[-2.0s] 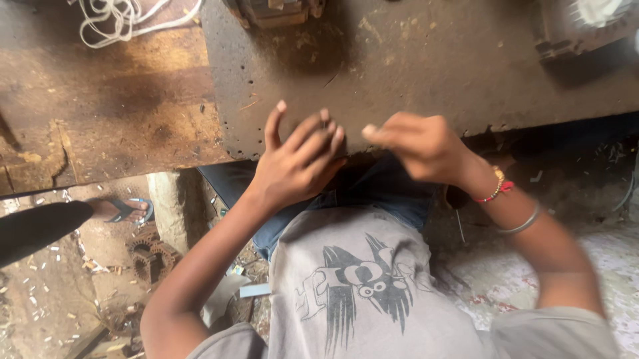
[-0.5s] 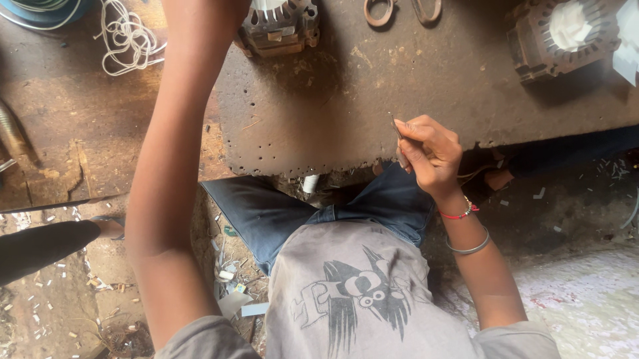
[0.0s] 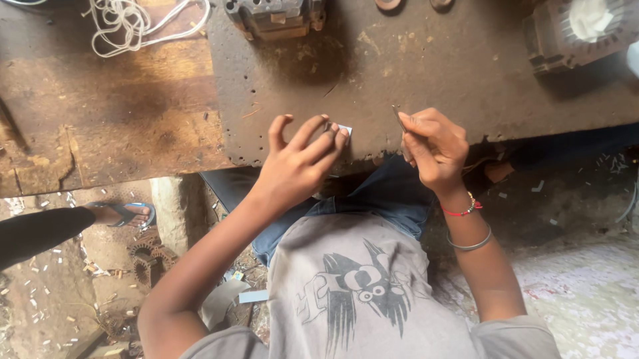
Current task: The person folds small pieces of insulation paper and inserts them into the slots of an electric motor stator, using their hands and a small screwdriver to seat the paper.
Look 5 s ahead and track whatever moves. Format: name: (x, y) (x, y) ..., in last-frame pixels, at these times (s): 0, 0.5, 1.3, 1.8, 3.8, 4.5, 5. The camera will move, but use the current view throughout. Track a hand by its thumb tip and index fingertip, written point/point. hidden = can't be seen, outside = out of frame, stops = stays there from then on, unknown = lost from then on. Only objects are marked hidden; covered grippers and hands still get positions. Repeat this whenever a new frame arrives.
small thin metal screwdriver: (399, 120) (357, 143) (353, 184) hidden (399, 119) (402, 122) (403, 123)
small pale blue insulation paper: (343, 131) (341, 132) (330, 126) (335, 140) hidden hidden hidden
left hand: (324, 156)/(342, 132) (329, 169)/(342, 139) (325, 157)/(339, 142) (325, 151)/(333, 139) unknown
right hand: (406, 131)/(399, 118) (389, 160)/(361, 138) (384, 186)/(361, 178) (389, 168)/(372, 155) (408, 131)/(402, 120) (409, 134)/(405, 122) (409, 136)/(404, 125)

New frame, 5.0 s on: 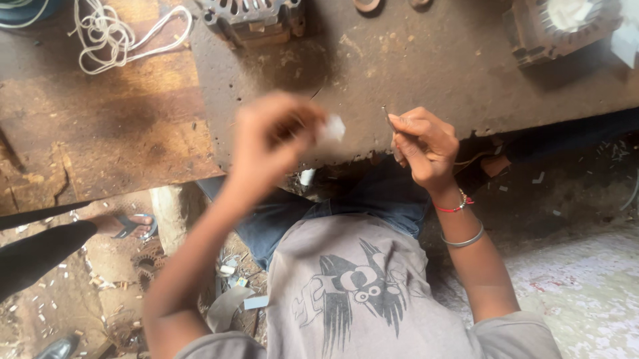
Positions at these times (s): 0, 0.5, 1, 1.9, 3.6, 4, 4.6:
small thin metal screwdriver: (389, 120) (369, 133) (352, 144) (359, 174) (398, 124) (400, 126) hidden
small pale blue insulation paper: (332, 129) (333, 145) (334, 140) (329, 142) hidden hidden hidden
left hand: (299, 125)/(314, 112) (326, 168)/(341, 147) (328, 161)/(338, 142) (326, 157)/(329, 140) unknown
right hand: (397, 132)/(391, 121) (382, 156)/(359, 141) (383, 158)/(360, 142) (386, 180)/(367, 169) (405, 135)/(399, 125) (404, 136)/(402, 126) (381, 148)/(367, 132)

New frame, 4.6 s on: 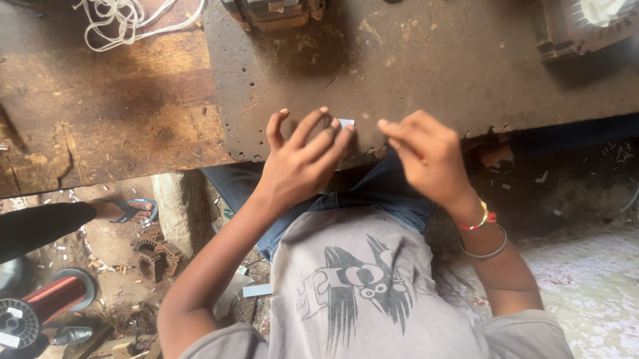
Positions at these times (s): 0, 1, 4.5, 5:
small thin metal screwdriver: hidden (360, 174) (408, 119) (400, 118)
left hand: (332, 153)/(349, 128) (323, 142)/(334, 131) unknown
right hand: (395, 140)/(383, 123) (390, 181)/(370, 169) (414, 132)/(411, 121) (410, 132)/(405, 120)

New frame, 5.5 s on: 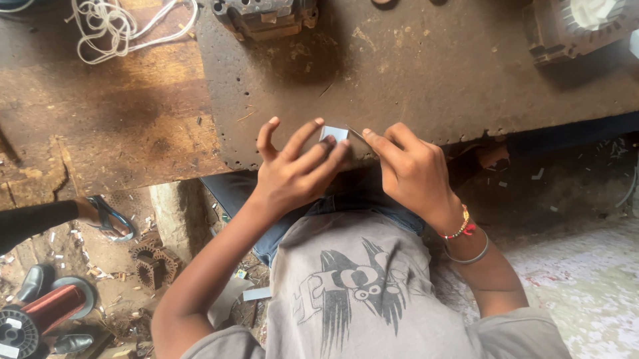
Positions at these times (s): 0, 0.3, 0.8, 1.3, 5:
small thin metal screwdriver: (359, 137) (352, 146) (352, 133) (346, 178) (408, 123)
right hand: (381, 149)/(365, 132) (387, 158)/(359, 140) (382, 147)/(362, 131) (376, 186)/(354, 177) (415, 134)/(411, 121)

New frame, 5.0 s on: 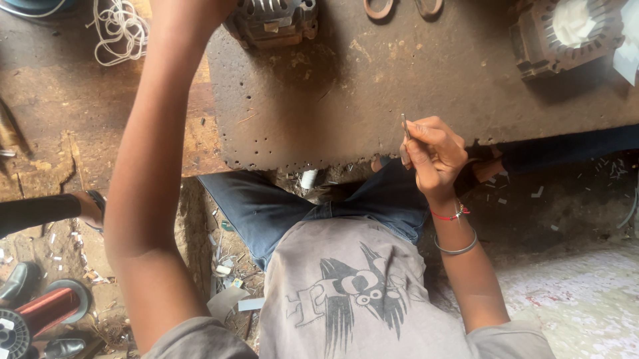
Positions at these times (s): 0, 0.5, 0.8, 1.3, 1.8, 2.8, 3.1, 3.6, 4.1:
small thin metal screwdriver: (405, 128) (405, 129) (406, 129) (410, 129) (346, 144) (340, 169) (350, 187) (357, 151) (351, 156)
small pale blue insulation paper: hidden hidden hidden (331, 140) (325, 141) (317, 142) (335, 157) (335, 146) (334, 146)
right hand: (412, 139)/(408, 126) (412, 138)/(409, 127) (412, 138)/(409, 127) (417, 139)/(413, 128) (370, 157)/(352, 142) (367, 178)/(353, 169) (379, 194)/(361, 182) (379, 162)/(362, 147) (381, 168)/(357, 152)

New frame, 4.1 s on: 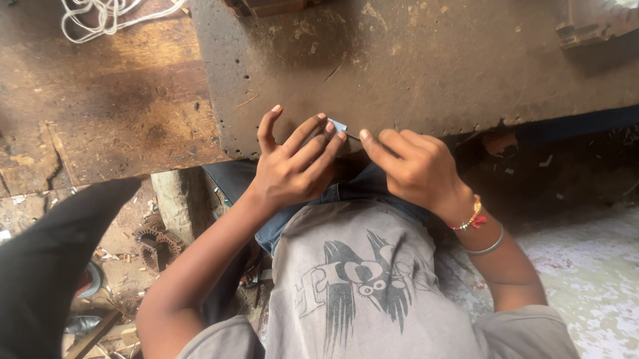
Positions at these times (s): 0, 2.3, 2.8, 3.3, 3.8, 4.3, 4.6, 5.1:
small thin metal screwdriver: (355, 138) (407, 106) (405, 109) (382, 118) (361, 126) (420, 96) stops
right hand: (389, 150)/(363, 132) (417, 119)/(412, 108) (413, 122)/(409, 110) (395, 134)/(381, 118) (395, 140)/(371, 125) (424, 105)/(421, 92) (425, 111)/(423, 98) (424, 113)/(421, 100)

